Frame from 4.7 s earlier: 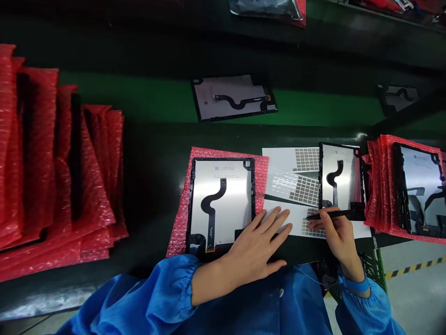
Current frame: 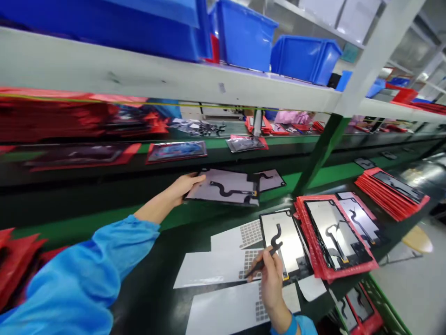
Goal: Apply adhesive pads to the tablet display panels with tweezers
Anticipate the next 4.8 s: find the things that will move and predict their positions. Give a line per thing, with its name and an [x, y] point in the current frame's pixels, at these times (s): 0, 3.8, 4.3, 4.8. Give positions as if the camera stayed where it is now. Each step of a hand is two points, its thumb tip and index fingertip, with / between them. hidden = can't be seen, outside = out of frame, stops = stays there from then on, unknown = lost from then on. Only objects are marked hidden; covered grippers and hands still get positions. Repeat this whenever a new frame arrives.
tablet display panel with flex cable: [224, 187] [286, 241] stops
left hand: [212, 175]/[211, 178] outside unknown

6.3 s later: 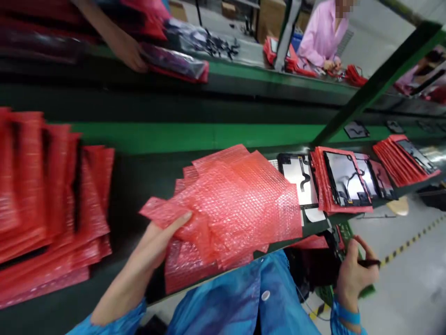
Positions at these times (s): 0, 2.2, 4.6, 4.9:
black tweezers: [368, 263] [309, 222] [285, 183] [281, 146]
bunch of empty red bubble wrap bags: [230, 209] [235, 227] [226, 218] [239, 200]
left hand: [195, 213]/[190, 207] [227, 226]/[236, 202] [201, 217]/[210, 197] [215, 184]/[217, 172]
right hand: [333, 244]/[342, 238] [290, 215]/[287, 213] [261, 192]/[270, 176] [265, 153]/[269, 151]

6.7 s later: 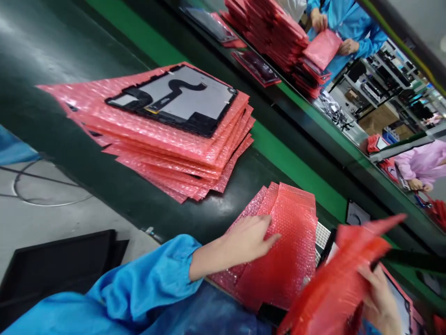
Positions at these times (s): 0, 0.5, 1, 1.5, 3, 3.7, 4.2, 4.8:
black tweezers: hidden [330, 248] [319, 254] [332, 263] [310, 242] [314, 284] [344, 264] [331, 246]
tablet display panel with flex cable: [358, 216] [358, 216] [358, 216] [358, 216] [358, 216] [330, 197] [302, 227] [261, 225]
bunch of empty red bubble wrap bags: [328, 274] [286, 255] [272, 255] [283, 259] [257, 240] [251, 245] stops
left hand: [281, 235]/[272, 234] [300, 242]/[290, 226] [268, 230]/[265, 213] [276, 256]/[279, 220] [286, 198]/[278, 173] [316, 181]/[311, 178] [315, 190]/[305, 183] [295, 279]/[298, 258]
right hand: [351, 254]/[347, 251] [313, 241]/[315, 242] [304, 246]/[310, 246] [309, 251]/[310, 246] [304, 236]/[302, 234] [311, 275]/[305, 267] [357, 257]/[337, 255] [333, 241]/[321, 237]

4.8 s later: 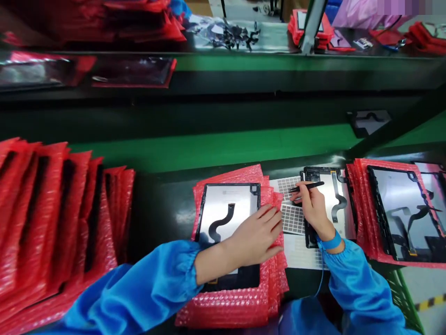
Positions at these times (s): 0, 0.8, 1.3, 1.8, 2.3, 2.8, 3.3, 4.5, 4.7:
black tweezers: [307, 187] [296, 188] [297, 186] [259, 200] [259, 200] [258, 200] [322, 237] [270, 216] [219, 205]
left hand: [286, 249]/[283, 225] [277, 246]/[276, 220] [271, 261]/[272, 233] [246, 247]/[243, 226] [247, 247]/[243, 227] [246, 245]/[241, 218] [271, 275]/[269, 242] [254, 290]/[245, 251] [240, 273]/[229, 227]
right hand: [301, 184]/[295, 185] [287, 188]/[288, 192] [291, 184]/[292, 189] [249, 199]/[252, 207] [249, 200]/[251, 206] [248, 200]/[250, 206] [313, 233]/[311, 236] [259, 216]/[265, 220] [200, 207]/[216, 209]

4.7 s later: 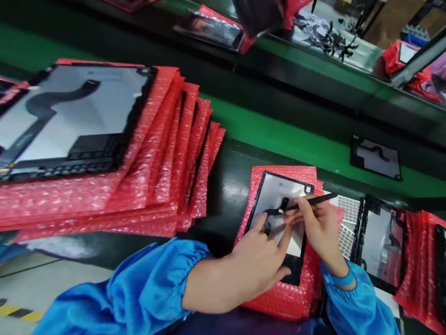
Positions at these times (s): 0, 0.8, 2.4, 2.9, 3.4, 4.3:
black tweezers: [309, 202] [280, 186] hidden hidden hidden [338, 217]
tablet display panel with flex cable: [73, 119] [73, 119] outside outside hidden hidden
tablet display panel with flex cable: [279, 226] [279, 226] [279, 226] [279, 226] [279, 226] [269, 237]
stack of panels layered with red bubble wrap: [101, 151] [101, 151] [100, 175] outside hidden outside
red bubble wrap bag: [80, 138] [80, 138] outside outside hidden hidden
left hand: [287, 268]/[289, 221] [277, 273]/[279, 225] [75, 195]/[95, 180] unknown
right hand: [297, 196]/[295, 202] [268, 183]/[268, 191] [190, 153]/[198, 161] unknown

